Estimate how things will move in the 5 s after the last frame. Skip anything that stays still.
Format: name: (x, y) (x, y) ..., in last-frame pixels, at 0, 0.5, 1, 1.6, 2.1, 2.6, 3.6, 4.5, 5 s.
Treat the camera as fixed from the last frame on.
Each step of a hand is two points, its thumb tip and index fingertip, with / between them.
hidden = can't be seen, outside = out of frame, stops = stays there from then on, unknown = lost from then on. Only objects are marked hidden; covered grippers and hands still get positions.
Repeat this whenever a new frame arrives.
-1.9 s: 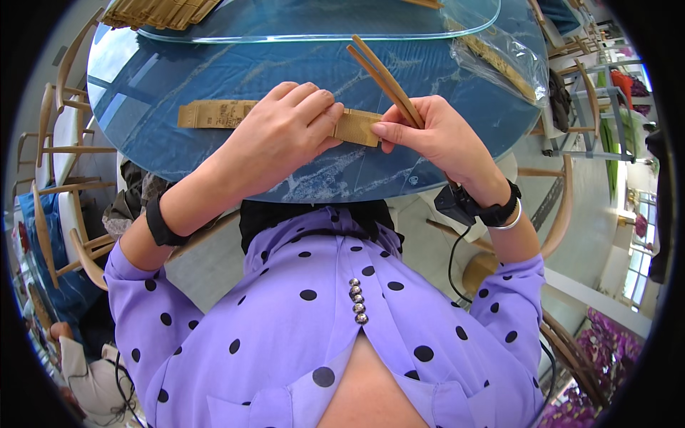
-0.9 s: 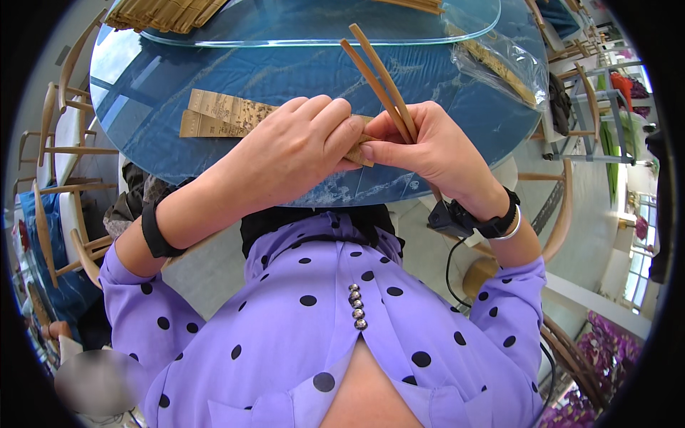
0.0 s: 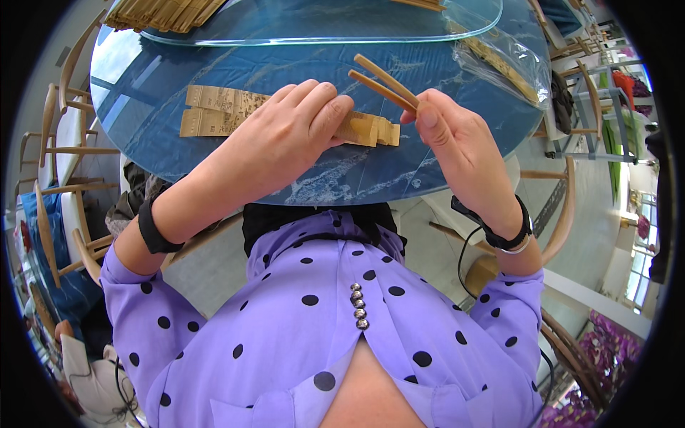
gold printed paper chopstick sleeve: (273, 108) (268, 106) (282, 112) (244, 112) (191, 110) (210, 102) (211, 96) (169, 129) (175, 115)
pair of wooden chopsticks: (423, 110) (453, 142) (441, 151) (380, 182) (327, 160) (333, 156) (332, 156) (306, 148) (307, 136)
left hand: (339, 140)/(347, 103) (329, 136)/(340, 101) (338, 155)/(331, 87) (274, 135)/(304, 142) (211, 118)/(247, 120) (238, 116)/(268, 142) (241, 107)/(279, 106) (180, 128)/(214, 120) (221, 118)/(254, 112)
right hand: (394, 126)/(414, 135) (412, 149)/(434, 123) (387, 156)/(408, 132) (347, 183)/(358, 147) (359, 192)/(355, 153) (366, 191)/(361, 155) (361, 189)/(358, 150) (404, 173)/(399, 148) (415, 176)/(402, 161)

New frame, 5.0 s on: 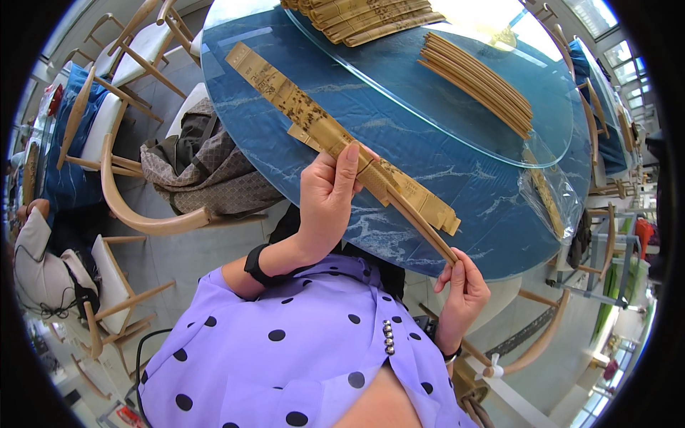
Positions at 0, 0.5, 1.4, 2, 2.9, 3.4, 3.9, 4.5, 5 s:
gold printed paper chopstick sleeve: (310, 117) (327, 135) (352, 152) (353, 149) (347, 154) (349, 160) (352, 158) (357, 162) (356, 162)
pair of wooden chopsticks: (390, 193) (389, 190) (373, 172) (373, 170) (361, 172) (354, 183) hidden hidden hidden
left hand: (354, 149)/(376, 158) (353, 153)/(382, 165) (366, 165)/(385, 180) (357, 155)/(370, 184) (332, 124)/(358, 147) (339, 119)/(357, 146) (349, 126)/(359, 158) (359, 136)/(361, 169) (356, 133)/(364, 166)
right hand: (457, 262)/(452, 247) (454, 257)/(449, 242) (448, 256)/(444, 240) (450, 256)/(445, 239) (415, 263)/(424, 242) (373, 277)/(385, 267) (369, 278)/(369, 266) (360, 279)/(362, 270) (358, 281)/(356, 266)

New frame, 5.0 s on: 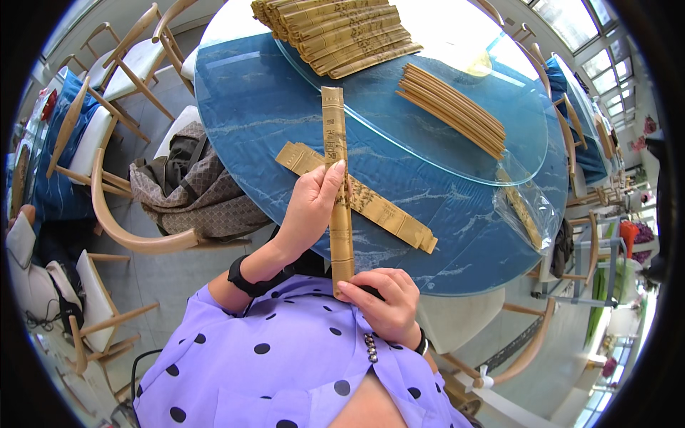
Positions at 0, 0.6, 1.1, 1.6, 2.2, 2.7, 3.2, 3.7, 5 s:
gold printed paper chopstick sleeve: (339, 188) (344, 192) (356, 194) (365, 31) outside hidden hidden hidden hidden
pair of wooden chopsticks: hidden hidden hidden hidden hidden (451, 123) (446, 132) (454, 149) (438, 289)
left hand: (339, 162)/(346, 192) (348, 172)/(350, 203) (362, 191)/(361, 219) (351, 45)/(342, 43) outside (346, 114)/(357, 93) (363, 239)/(372, 224) (373, 220)/(385, 194) (401, 259)/(398, 253)
right hand: (342, 298)/(340, 284) (346, 301)/(338, 289) (350, 300)/(344, 288) (415, 270)/(415, 261) (438, 225)/(446, 219) (457, 134)/(463, 127) (450, 140)/(459, 136) (458, 157)/(468, 158) (407, 288)/(411, 268)

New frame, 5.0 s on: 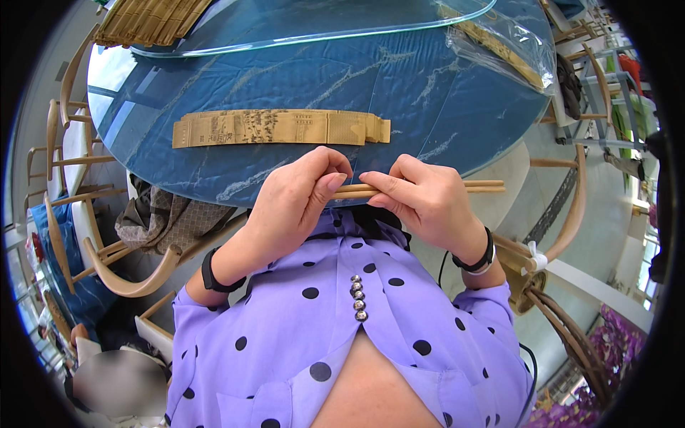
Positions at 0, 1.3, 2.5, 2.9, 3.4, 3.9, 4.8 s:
gold printed paper chopstick sleeve: (276, 126) (263, 141) (255, 149) (255, 147) (255, 142) (256, 124) (253, 132)
pair of wooden chopsticks: (412, 189) (396, 112) (388, 117) (383, 121) (377, 141) (386, 133) (428, 149)
left hand: (340, 174)/(338, 166) (332, 145)/(328, 111) (340, 194)/(346, 129) (342, 195)/(348, 119) (349, 181)/(352, 118) (336, 165)/(339, 129) (328, 157)/(331, 113)
right hand: (372, 202)/(365, 176) (356, 135)/(357, 134) (352, 170)/(341, 166) (344, 179)/(340, 176) (337, 163)/(337, 168) (342, 157)/(358, 161) (391, 144)/(423, 143)

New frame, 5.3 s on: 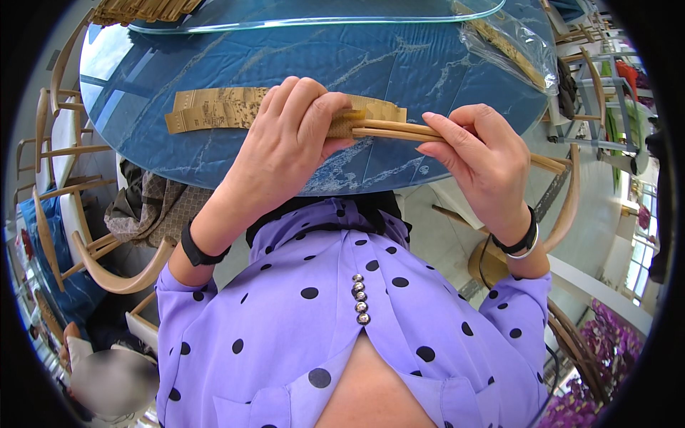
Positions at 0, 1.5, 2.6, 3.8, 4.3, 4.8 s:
gold printed paper chopstick sleeve: (260, 117) (261, 79) (196, 98) (170, 116) (188, 110) (195, 105)
pair of wooden chopsticks: (458, 139) (414, 150) (347, 147) (330, 135) (320, 128) (318, 129)
left hand: (346, 140)/(346, 99) (341, 153)/(293, 89) (246, 112)/(276, 101) (212, 116)/(242, 104) (230, 117)/(260, 101) (257, 123)/(282, 128)
right hand: (421, 149)/(433, 117) (377, 149)/(384, 132) (368, 169)/(365, 132) (389, 167)/(388, 140) (392, 172)/(392, 143) (385, 172)/(386, 142)

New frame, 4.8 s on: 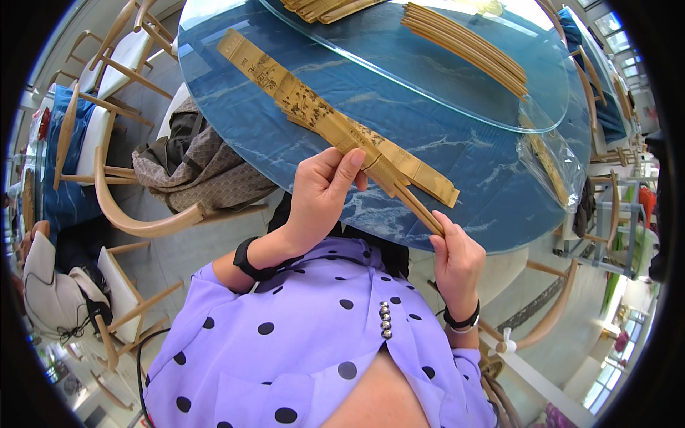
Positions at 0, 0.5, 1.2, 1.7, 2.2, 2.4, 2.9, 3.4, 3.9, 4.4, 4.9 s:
gold printed paper chopstick sleeve: (311, 110) (324, 113) (325, 125) (300, 122) (312, 116) (318, 118) (325, 121) (336, 102) (329, 133) (329, 136) (331, 138)
pair of wooden chopsticks: (390, 179) (392, 182) (374, 176) (369, 177) (381, 175) (381, 179) (374, 173) (383, 169) (360, 163) (351, 160) (340, 155)
left hand: (359, 154)/(371, 166) (361, 155)/(370, 170) (351, 145)/(377, 159) (327, 137)/(355, 147) (341, 138)/(367, 151) (350, 142)/(368, 160) (342, 141)/(368, 163) (351, 147)/(360, 160) (333, 130)/(370, 149) (330, 129)/(363, 155) (326, 124)/(349, 148)
right hand: (428, 234)/(437, 211) (425, 235)/(434, 215) (413, 231)/(423, 212) (417, 225)/(431, 211) (418, 235)/(428, 226) (414, 242)/(429, 231) (412, 240)/(428, 240) (406, 242)/(423, 238) (401, 243)/(418, 241) (391, 253)/(413, 238) (381, 250)/(401, 239)

